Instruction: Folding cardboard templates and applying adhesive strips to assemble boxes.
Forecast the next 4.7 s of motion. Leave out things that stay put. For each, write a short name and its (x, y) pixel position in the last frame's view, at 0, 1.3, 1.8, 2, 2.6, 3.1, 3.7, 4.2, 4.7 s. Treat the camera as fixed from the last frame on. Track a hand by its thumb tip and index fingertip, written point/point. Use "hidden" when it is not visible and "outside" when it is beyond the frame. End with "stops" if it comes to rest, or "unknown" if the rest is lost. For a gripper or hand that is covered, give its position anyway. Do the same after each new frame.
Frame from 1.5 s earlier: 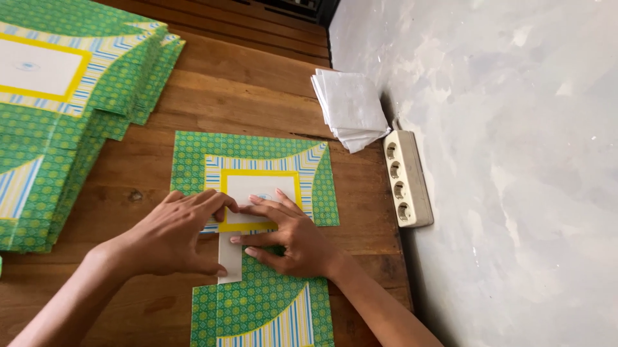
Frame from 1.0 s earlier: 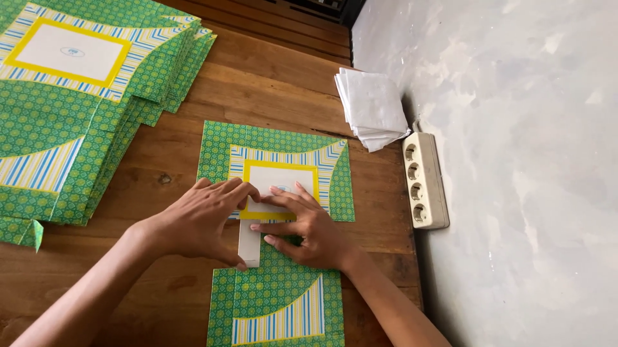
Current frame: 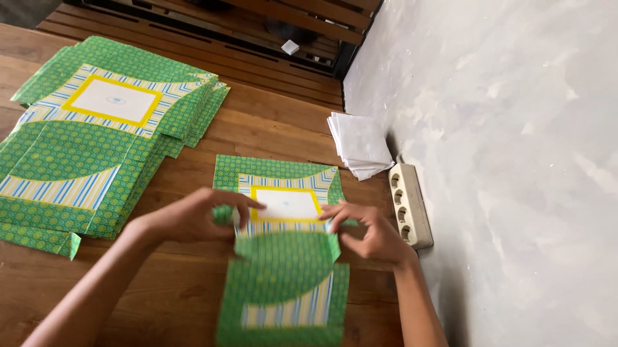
green patterned cardboard box template: (285, 236) (274, 229) (277, 230) (277, 231) (277, 238) stops
left hand: (238, 232)/(241, 225) (251, 216)/(243, 178) (292, 301)/(303, 234) (291, 304)/(302, 240) (292, 284)/(288, 255) (297, 294)/(291, 254) (300, 296)/(290, 256) (298, 293)/(290, 252) (293, 297)/(290, 253)
right hand: (337, 237)/(332, 235) (329, 213)/(332, 209) (339, 211)/(327, 202) (321, 222)/(309, 210) (298, 294)/(310, 255) (305, 268)/(319, 234) (309, 231)/(321, 203) (308, 284)/(323, 249) (309, 273)/(326, 240)

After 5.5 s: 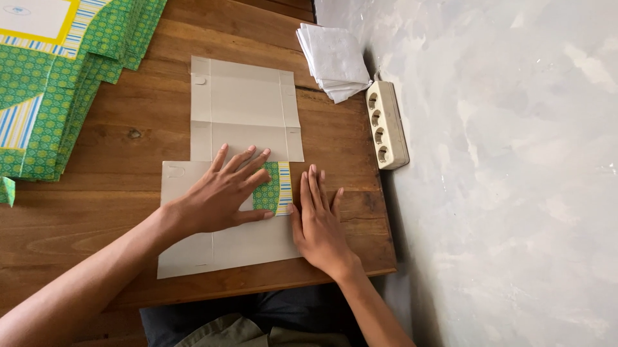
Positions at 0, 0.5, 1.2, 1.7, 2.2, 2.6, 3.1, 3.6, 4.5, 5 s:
left hand: (272, 217)/(267, 176) (272, 217)/(269, 176) (183, 208)/(169, 163) (188, 203)/(185, 166) (229, 195)/(237, 173) (231, 196)/(226, 175) (224, 174)/(221, 162) (220, 220)/(224, 160) (217, 170)/(221, 152) (222, 195)/(224, 155)
right hand: (290, 205)/(302, 171) (283, 162)/(280, 127) (290, 164)/(281, 133) (294, 167)/(262, 142) (289, 170)/(260, 146) (246, 181)/(258, 142) stops

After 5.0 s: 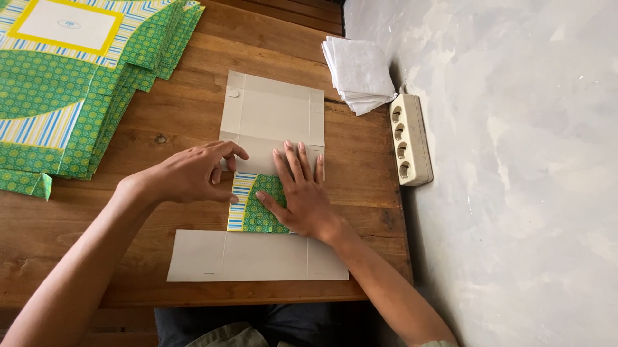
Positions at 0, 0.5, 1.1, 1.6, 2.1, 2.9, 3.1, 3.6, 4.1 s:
green patterned cardboard box template: (269, 177) (269, 177) (269, 178) (269, 178) (268, 179) (267, 153) (268, 164) (257, 180) (254, 217)
left hand: (235, 202)/(240, 162) (235, 219)/(241, 162) (237, 175)/(242, 160) (236, 224)/(247, 156) (227, 197)/(237, 172) (186, 157)/(202, 147) (196, 139)/(204, 145) (184, 128)/(201, 127) (268, 216)/(276, 168)
right hand: (257, 194)/(275, 153) (256, 194)/(275, 153) (259, 193)/(274, 154) (264, 194)/(274, 156) (313, 210)/(296, 176) (344, 159)/(332, 151) (340, 153)/(320, 152) (322, 162)/(318, 160) (298, 177)/(322, 193)

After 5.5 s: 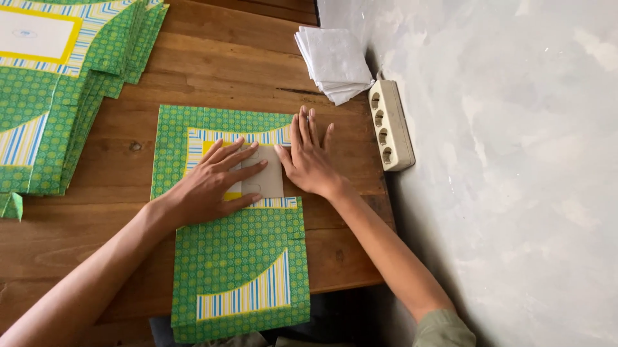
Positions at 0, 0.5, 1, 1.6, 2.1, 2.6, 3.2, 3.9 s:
green patterned cardboard box template: (239, 214) (239, 207) (237, 200) (235, 197) (234, 201) (234, 201) (234, 201) (229, 198)
left hand: (260, 201)/(265, 169) (264, 194)/(268, 161) (259, 191)/(269, 154) (257, 189)/(266, 147) (254, 191)/(264, 153) (256, 192)/(265, 154) (189, 191)/(163, 103) (194, 172)/(169, 143)
right hand: (275, 147)/(292, 118) (276, 161)/(288, 123) (275, 159)/(284, 116) (276, 144)/(279, 111) (271, 187)/(279, 111) (274, 142)/(277, 116) (268, 183)/(278, 114) (262, 150)/(259, 115)

